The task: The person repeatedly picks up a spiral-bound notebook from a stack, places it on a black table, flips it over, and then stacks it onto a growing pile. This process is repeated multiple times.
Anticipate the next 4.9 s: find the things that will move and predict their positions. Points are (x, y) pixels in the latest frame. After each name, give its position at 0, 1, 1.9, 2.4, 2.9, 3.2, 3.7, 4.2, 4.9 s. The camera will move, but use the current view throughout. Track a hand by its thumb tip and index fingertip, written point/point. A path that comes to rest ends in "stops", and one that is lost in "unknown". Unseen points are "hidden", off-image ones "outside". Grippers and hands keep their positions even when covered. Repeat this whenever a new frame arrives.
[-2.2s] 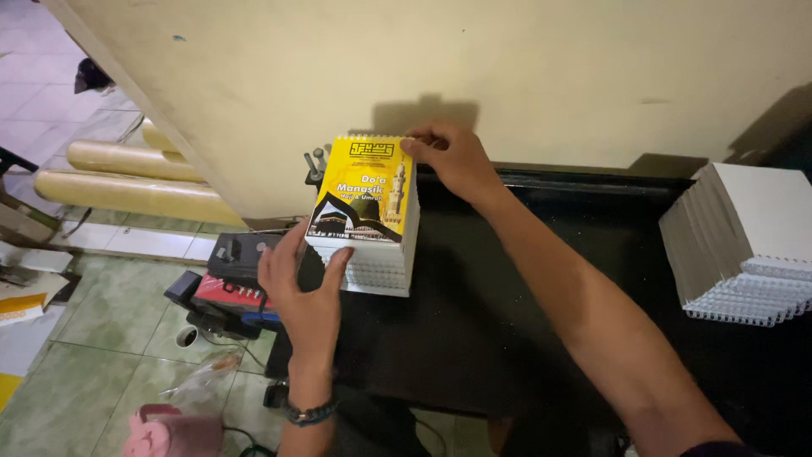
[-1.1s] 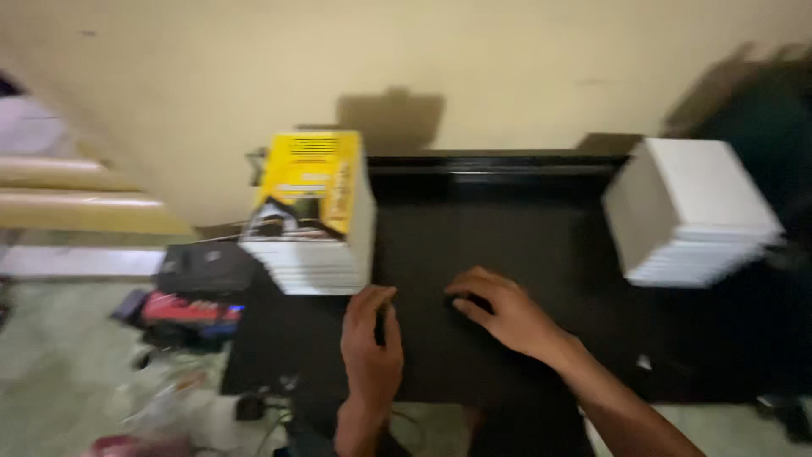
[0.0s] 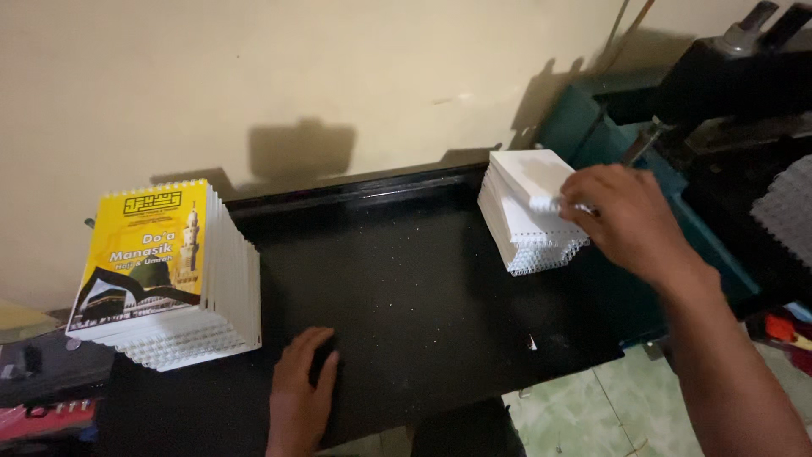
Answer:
spiral notebook with yellow cover: (543, 180) (407, 332) (418, 325) (419, 319) (397, 309) (392, 307) (378, 244) stops
left hand: (332, 357)/(332, 331) (405, 327)/(392, 301) (396, 335)/(394, 314) (392, 339)/(379, 308) (377, 352)/(339, 317) (389, 369)/(346, 321) (386, 287)/(346, 243) (376, 276)/(335, 237) (376, 278)/(344, 246)
right hand: (566, 214)/(563, 206) (435, 321)/(412, 311) (444, 319)/(425, 297) (431, 277)/(418, 263) (439, 288)/(442, 269) (415, 347)/(435, 296) (397, 286)/(408, 240) (391, 279)/(408, 236) (395, 279)/(411, 238)

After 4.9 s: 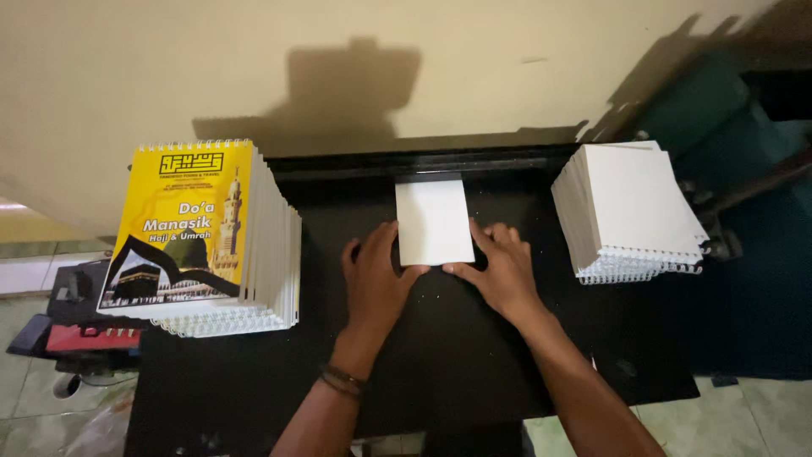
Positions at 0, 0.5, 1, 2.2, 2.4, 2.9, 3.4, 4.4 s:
spiral notebook with yellow cover: (434, 221) (436, 220) (436, 222) (434, 242) (436, 263) (448, 284) (448, 253) (394, 245)
left hand: (427, 266)/(395, 224) (426, 266)/(396, 225) (428, 265)/(396, 224) (405, 251)/(380, 227) (423, 254)/(396, 235) (412, 273)/(417, 258) (429, 280)/(395, 239) (385, 263)/(370, 238)
right hand: (447, 266)/(469, 221) (449, 266)/(469, 219) (448, 267)/(471, 221) (471, 247)/(472, 242) (455, 248)/(465, 232) (467, 287)/(468, 262) (464, 276)/(455, 255) (555, 222)/(542, 220)

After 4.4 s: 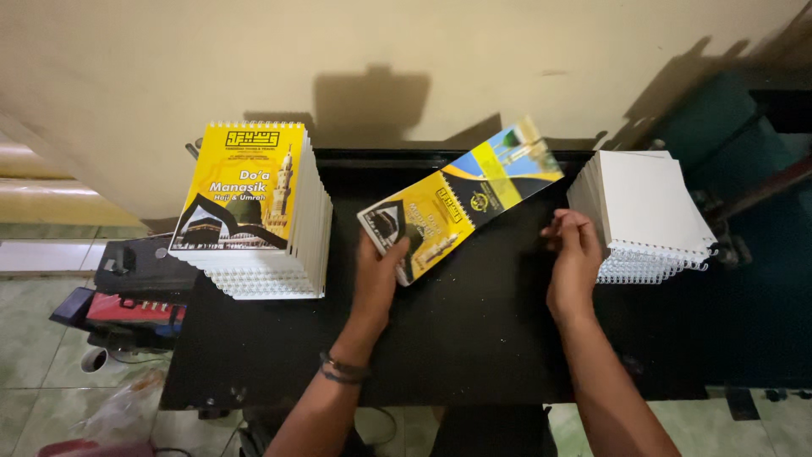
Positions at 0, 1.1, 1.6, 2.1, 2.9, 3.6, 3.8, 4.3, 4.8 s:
spiral notebook with yellow cover: (419, 226) (451, 248) (457, 251) (457, 251) (463, 246) (284, 196) (227, 157) (240, 166) (232, 172)
left hand: (410, 242)/(396, 221) (421, 252)/(415, 230) (433, 254)/(425, 234) (439, 253)/(424, 234) (421, 253)/(421, 237) (212, 280)/(170, 245) (159, 227)/(123, 205) (211, 246)/(144, 194) (204, 246)/(147, 206)
right hand: (569, 217)/(557, 215) (504, 248)/(502, 233) (504, 249)/(503, 236) (503, 246)/(505, 222) (488, 260)/(491, 238) (339, 133)/(334, 120) (257, 81)/(250, 85) (262, 100)/(278, 103) (298, 94)/(298, 97)

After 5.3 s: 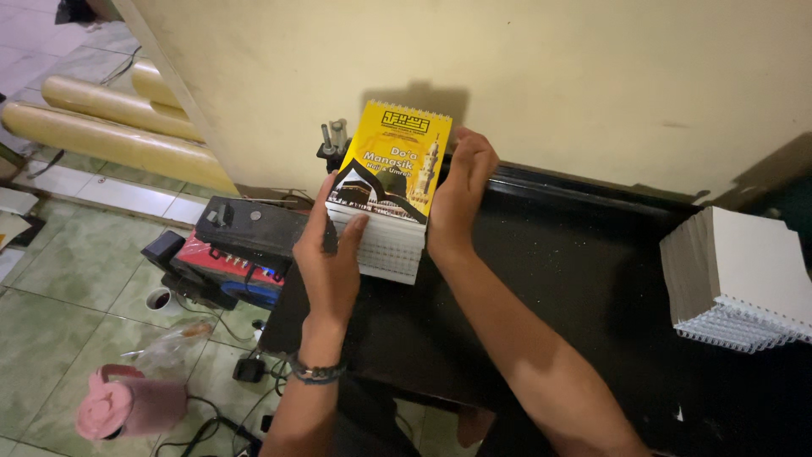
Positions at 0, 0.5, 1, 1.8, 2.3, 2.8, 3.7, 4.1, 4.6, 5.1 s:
spiral notebook with white outer page: (764, 261) (764, 261) (764, 261) (764, 261) (764, 261) (644, 386) (580, 336) (577, 333) (539, 289) (530, 287)
left hand: (363, 212)/(333, 171) (361, 219)/(330, 177) (360, 215)/(333, 175) (491, 331)/(496, 308) (498, 342)/(504, 320) (621, 350)/(623, 303) (574, 336)/(576, 321) (560, 333)/(560, 311) (509, 302)/(505, 280) (526, 335)/(498, 284)
right hand: (468, 141)/(454, 143) (416, 236)/(442, 177) (421, 232)/(443, 179) (792, 337)/(787, 323) (779, 331)/(783, 324) (739, 374)/(720, 348) (637, 354)/(633, 321) (641, 345)/(632, 317) (573, 245)/(570, 235) (550, 327)/(569, 294)

